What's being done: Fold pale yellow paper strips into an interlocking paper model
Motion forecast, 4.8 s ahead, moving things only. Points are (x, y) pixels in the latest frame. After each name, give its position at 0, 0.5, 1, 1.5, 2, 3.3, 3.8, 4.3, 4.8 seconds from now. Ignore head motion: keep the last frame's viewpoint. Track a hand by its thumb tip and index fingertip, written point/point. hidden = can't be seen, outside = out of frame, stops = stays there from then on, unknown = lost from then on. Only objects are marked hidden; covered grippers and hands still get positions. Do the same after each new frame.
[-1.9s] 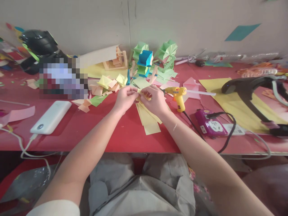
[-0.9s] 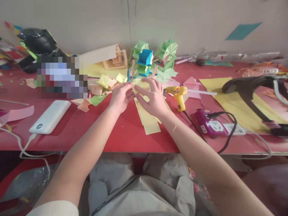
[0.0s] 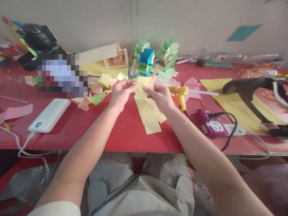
folded pale yellow paper piece: (144, 87) (143, 89) (137, 92) (136, 95) (137, 92) (140, 92) stops
left hand: (138, 84)/(136, 83) (144, 93)/(138, 90) (142, 96)/(137, 94) (142, 97)/(140, 94) (142, 93)/(139, 89) (140, 97)/(139, 87) (140, 95)/(141, 91) stops

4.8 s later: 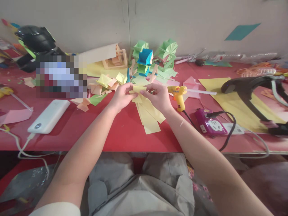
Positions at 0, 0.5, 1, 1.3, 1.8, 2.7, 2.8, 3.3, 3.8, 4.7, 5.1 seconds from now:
left hand: (140, 94)/(138, 90) (142, 91)/(139, 90) (141, 89)/(140, 88) (139, 88)/(138, 86) (135, 83)/(137, 84) (139, 91)/(141, 86) (140, 91)/(141, 88) (141, 92)/(137, 93) (139, 92)/(136, 79) (139, 91)/(138, 85) (140, 90)/(139, 87)
right hand: (140, 91)/(143, 91) (140, 88)/(147, 95) (142, 87)/(142, 89) (142, 88)/(141, 87) (144, 89)/(139, 87) (139, 90)/(143, 93) (139, 91)/(143, 94) (138, 92)/(142, 95) (139, 91)/(144, 85) (140, 91)/(140, 86) (141, 91)/(139, 90)

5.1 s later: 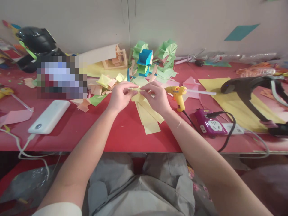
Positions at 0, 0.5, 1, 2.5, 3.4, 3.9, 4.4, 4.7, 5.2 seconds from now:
folded pale yellow paper piece: (138, 93) (138, 95) (138, 95) (139, 97) (136, 99) (137, 99) (137, 99) (137, 89) (141, 96)
left hand: (139, 91)/(139, 87) (139, 91)/(139, 89) (136, 91)/(138, 92) (140, 91)/(138, 93) (138, 93)/(134, 98) (139, 93)/(135, 96) (140, 93)/(138, 95) (135, 84)/(133, 88) (144, 92)/(142, 90)
right hand: (141, 91)/(139, 91) (139, 91)/(138, 92) (139, 90)/(141, 90) (140, 92)/(141, 95) (137, 94)/(142, 101) (138, 92)/(144, 99) (137, 94)/(140, 98) (142, 86)/(148, 96) (141, 87)/(146, 98)

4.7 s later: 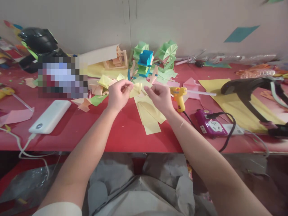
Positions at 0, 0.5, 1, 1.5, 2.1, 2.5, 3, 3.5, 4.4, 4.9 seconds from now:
folded pale yellow paper piece: (138, 89) (142, 96) (141, 96) (140, 94) (140, 97) (141, 98) (143, 101) (145, 99) (139, 93) (139, 94)
left hand: (135, 85)/(134, 88) (145, 92)/(143, 90) (139, 94)/(143, 91) (141, 90)/(138, 94) (143, 97)/(139, 98) (142, 96)/(138, 99) (140, 98)/(138, 100) (142, 95)/(139, 93) (142, 90)/(137, 88) (142, 90)/(137, 91)
right hand: (142, 87)/(149, 96) (142, 87)/(146, 98) (145, 95)/(150, 100) (142, 91)/(141, 94) (140, 94)/(141, 96) (141, 92)/(143, 98) (142, 91)/(147, 100) (144, 87)/(151, 98) (141, 91)/(145, 94) (140, 90)/(145, 94)

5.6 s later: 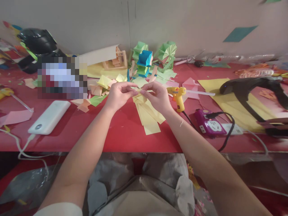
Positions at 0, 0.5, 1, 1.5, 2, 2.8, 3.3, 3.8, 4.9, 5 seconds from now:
folded pale yellow paper piece: (140, 95) (143, 96) (140, 92) (136, 90) (137, 90) (139, 89) (140, 89) (140, 89) stops
left hand: (142, 92)/(138, 88) (143, 94)/(139, 92) (141, 89)/(138, 91) (138, 90)/(136, 84) (138, 92)/(140, 83) (140, 87)/(139, 84) (138, 86)/(138, 84) (140, 88)/(139, 88) (138, 86)/(138, 87) (139, 86)/(138, 87)
right hand: (140, 90)/(144, 91) (140, 91)/(145, 88) (142, 86)/(142, 88) (139, 92)/(144, 88) (138, 92)/(142, 92) (140, 90)/(139, 92) (141, 89)/(140, 89) (139, 91)/(139, 93) (143, 87)/(143, 84) (143, 88)/(143, 87)

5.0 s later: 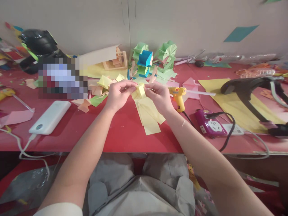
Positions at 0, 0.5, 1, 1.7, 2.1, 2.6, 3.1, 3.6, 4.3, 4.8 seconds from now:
folded pale yellow paper piece: (139, 92) (138, 99) (137, 103) (139, 104) (138, 103) (140, 103) (141, 102) (143, 96) (138, 94) (138, 98)
left hand: (139, 86)/(138, 87) (138, 96)/(135, 97) (139, 99)/(133, 96) (141, 99)/(139, 99) (140, 97)/(139, 97) (138, 100)/(137, 98) (138, 102)/(136, 100) (141, 95)/(138, 93) (139, 95)/(133, 88) (138, 95)/(139, 91)
right hand: (143, 88)/(143, 87) (140, 95)/(140, 96) (137, 99)/(139, 101) (137, 96)/(142, 100) (137, 95)/(142, 101) (137, 95)/(142, 100) (138, 96)/(140, 100) (143, 86)/(145, 92) (138, 92)/(141, 94) (138, 96)/(138, 95)

